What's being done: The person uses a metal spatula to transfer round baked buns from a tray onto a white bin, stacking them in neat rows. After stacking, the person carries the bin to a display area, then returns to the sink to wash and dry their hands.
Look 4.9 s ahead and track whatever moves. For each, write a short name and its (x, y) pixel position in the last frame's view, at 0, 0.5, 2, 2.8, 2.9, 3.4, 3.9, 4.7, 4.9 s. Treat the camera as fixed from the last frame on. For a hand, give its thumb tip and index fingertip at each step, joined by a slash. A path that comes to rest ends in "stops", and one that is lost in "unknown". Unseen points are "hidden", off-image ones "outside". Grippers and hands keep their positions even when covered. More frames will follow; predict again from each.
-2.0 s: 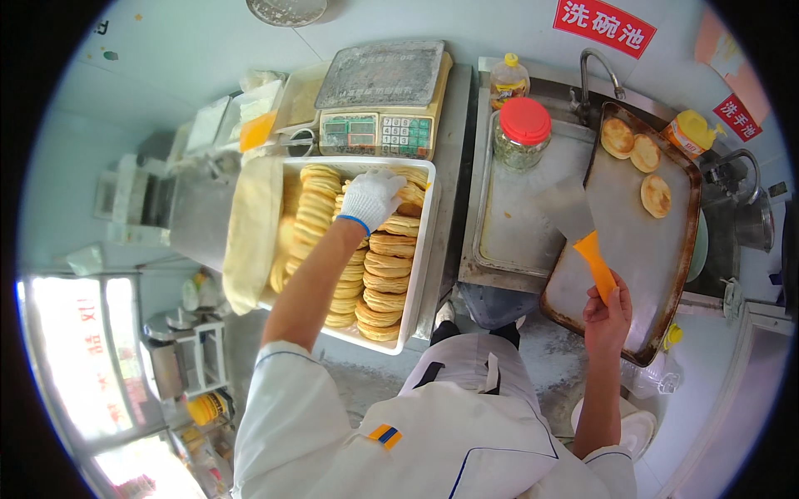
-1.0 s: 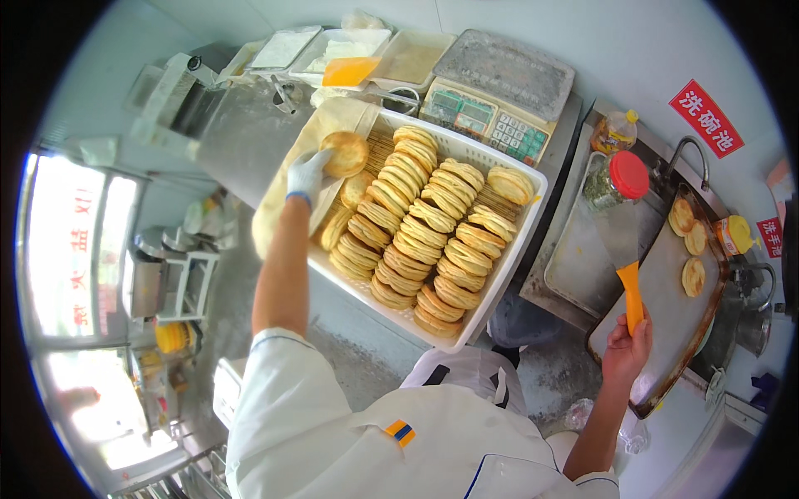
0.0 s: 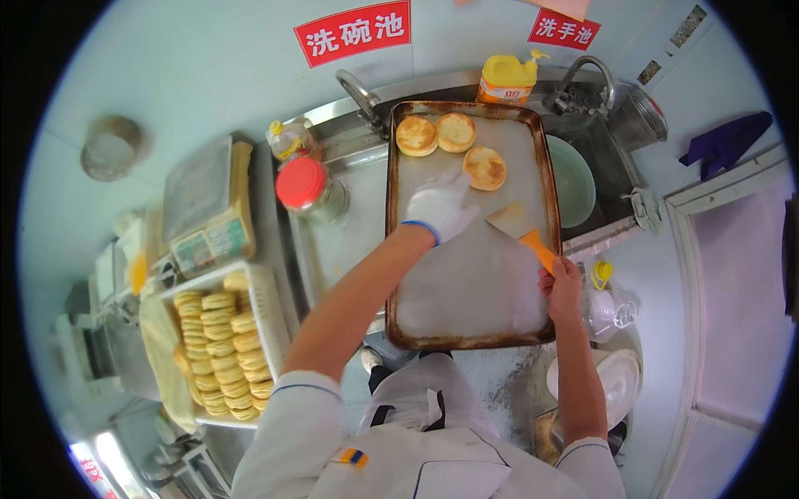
metal spatula with orange handle: (528, 237) (502, 216) (312, 332) (477, 224) (492, 209) (444, 198) (347, 275) (310, 332) (307, 352)
round baked bun: (181, 358) (181, 358) (181, 358) (181, 358) (181, 358) (181, 358) (186, 359) (162, 330) (172, 314)
round baked bun: (484, 168) (475, 194) (243, 284) (240, 293) stops
left hand: (472, 209)/(462, 180) (482, 221)/(470, 199) (236, 291)/(237, 275) (234, 290)/(232, 282) (232, 294)/(227, 286) (200, 410)/(194, 407) (188, 351)/(185, 335) (167, 329)/(162, 318) (176, 307)/(172, 300)
right hand: (557, 260)/(549, 257) (531, 239)/(525, 231) (356, 358)/(348, 347) (520, 256)/(510, 247) (534, 234)/(524, 227) (494, 233)/(482, 225) (391, 335)/(383, 317) (341, 402)/(341, 377) (327, 424)/(334, 398)

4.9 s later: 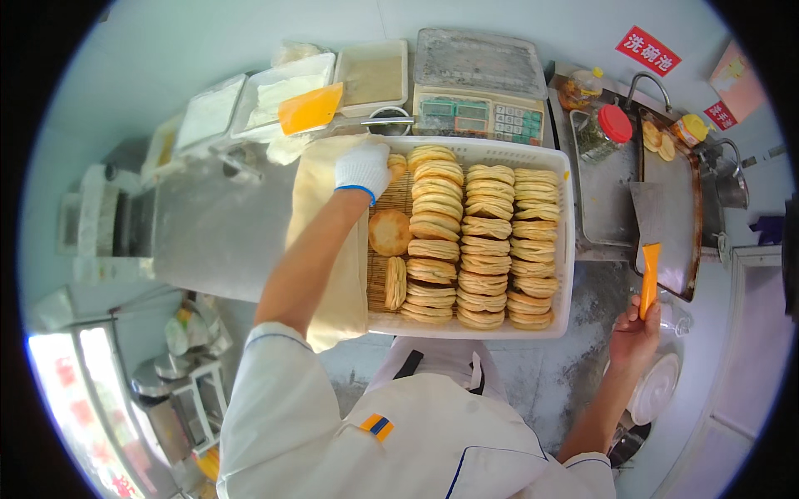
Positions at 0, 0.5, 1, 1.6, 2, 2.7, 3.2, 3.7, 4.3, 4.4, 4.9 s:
metal spatula with orange handle: (650, 246) (641, 260) (632, 257) (626, 260) (619, 258) (622, 261) (622, 262) (620, 259) (616, 262) (618, 263) (622, 267)
round baked bun: (390, 232) (390, 232) (390, 232) (390, 232) (391, 236) (397, 179) stops
round baked bun: (395, 283) (395, 283) (395, 283) (395, 283) (395, 283) (395, 283) (395, 283) (378, 272) (393, 198) stops
left hand: (389, 164)/(381, 155) (396, 158)/(397, 144) (395, 167)/(397, 147) (385, 206)/(383, 187) (385, 240)/(378, 221) (388, 182)/(386, 162) (393, 215)/(379, 199) (376, 274)/(368, 244) (380, 194)/(395, 178) (382, 191)/(396, 177) (373, 192)/(377, 170)
right hand: (658, 305)/(652, 288) (646, 322)/(642, 304) (640, 320)/(635, 302) (634, 321)/(628, 303) (628, 320)/(622, 302) (630, 325)/(625, 307) (631, 324)/(625, 306) (629, 323)/(623, 303) (627, 327)/(621, 306) (627, 329)/(622, 307) (637, 326)/(629, 307)

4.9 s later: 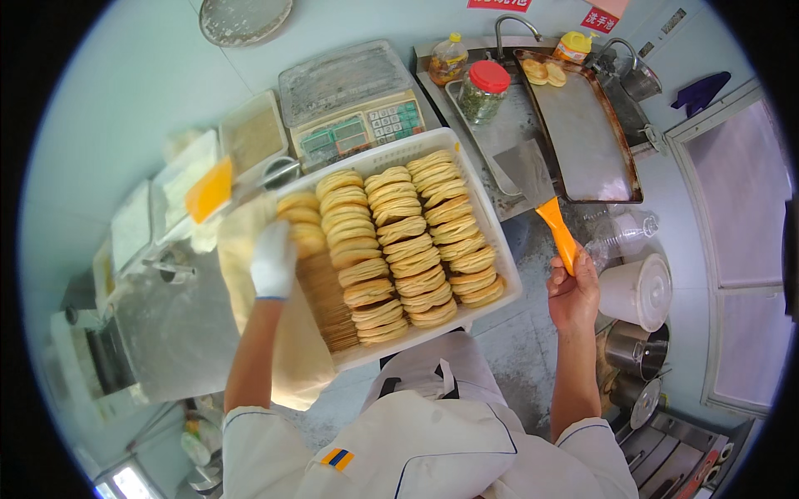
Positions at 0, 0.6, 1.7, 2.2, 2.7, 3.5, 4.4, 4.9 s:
metal spatula with orange handle: (547, 206) (600, 182) (572, 97) (579, 97) (582, 99) (562, 93) (551, 142) (384, 297)
round baked bun: (554, 75) (554, 75) (552, 73) (563, 81) (568, 82) (534, 70) (542, 115) (335, 287)
round baked bun: (534, 71) (534, 71) (534, 71) (534, 71) (534, 71) (538, 78) (554, 120) (351, 303)
left hand: (289, 244)/(284, 223) (515, 263)/(505, 234) (564, 86)/(548, 70) (585, 98)/(573, 84) (582, 94)/(569, 76) (541, 75)/(519, 59) (569, 132)/(546, 98) (329, 279)/(310, 247)
right hand: (588, 252)/(573, 239) (629, 212)/(618, 206) (592, 107)/(586, 107) (601, 107)/(594, 107) (602, 108)/(595, 107) (583, 97)/(576, 99) (592, 151)/(578, 147) (436, 274)/(426, 286)

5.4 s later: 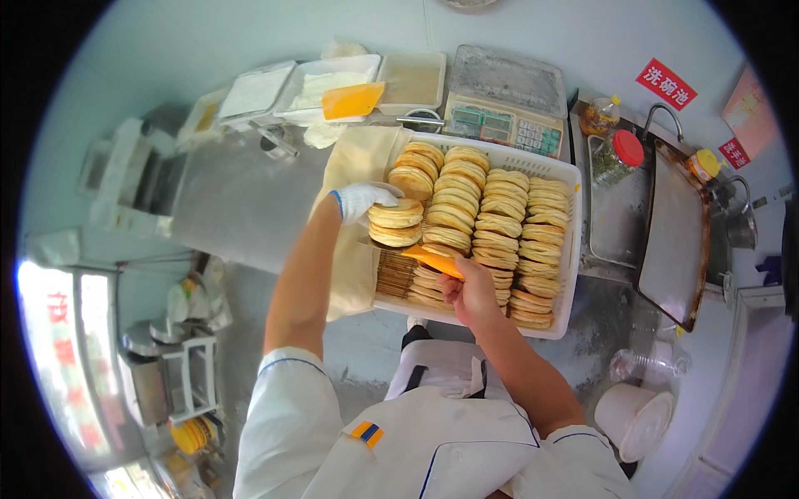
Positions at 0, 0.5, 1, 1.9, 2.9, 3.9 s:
metal spatula with orange handle: (415, 251) (409, 241) (414, 239) (434, 258) (492, 245) outside
round baked bun: (396, 213) (408, 193) (410, 190) (413, 199) (405, 203) hidden
round baked bun: (396, 232) (404, 217) (406, 217) (412, 220) (401, 223) hidden
left hand: (396, 200)/(402, 197) (411, 186)/(399, 195) (415, 189)/(396, 191) (414, 210)/(406, 200) (369, 198)/(355, 179) outside
right hand: (460, 256)/(449, 266) (463, 249)/(450, 258) (470, 252)/(458, 259) (489, 285)/(476, 280) (531, 294)/(525, 276) outside

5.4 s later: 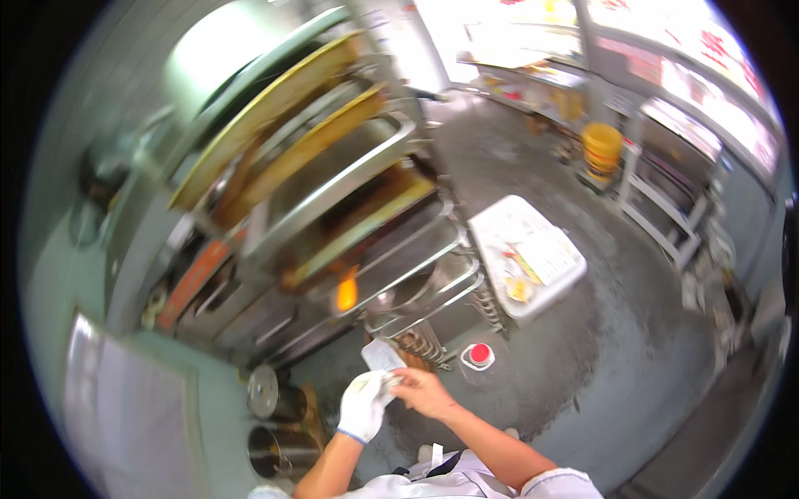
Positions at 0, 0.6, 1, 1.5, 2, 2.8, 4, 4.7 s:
left hand: (374, 380)/(379, 374) (326, 391)/(327, 369) (234, 367)/(244, 352) (242, 331)/(245, 321) (287, 294)/(290, 299) (308, 310)/(314, 311) outside outside
right hand: (390, 390)/(387, 375) (342, 366)/(340, 364) (253, 328)/(255, 327) (145, 205)/(148, 195) (159, 59)/(165, 50) (177, 188)/(174, 178) unknown

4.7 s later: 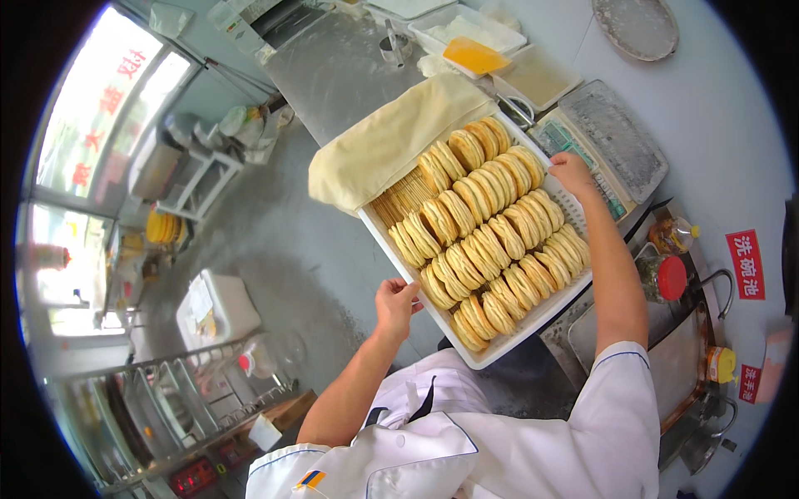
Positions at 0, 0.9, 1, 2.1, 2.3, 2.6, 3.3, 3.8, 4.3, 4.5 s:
white plastic bin of buns: (464, 225) (472, 222) (472, 219) (444, 218) (441, 219) (449, 231) (449, 236) stops
left hand: (416, 281)/(408, 283) (423, 278)/(416, 281) (423, 277)/(415, 280) (412, 281)/(411, 292) (416, 295)/(412, 300) (430, 305)/(427, 310) (434, 317)/(431, 320) (431, 310)/(427, 313) (439, 319)/(435, 324) (442, 318)/(434, 326)
right hand: (549, 168)/(550, 161) (557, 167)/(557, 164) (557, 166)/(557, 162) (507, 139)/(505, 135) (493, 135)/(492, 131) (488, 144)/(486, 141) (483, 146)/(481, 143) (487, 138)/(483, 134) (480, 144)/(476, 141) (480, 146)/(477, 142)

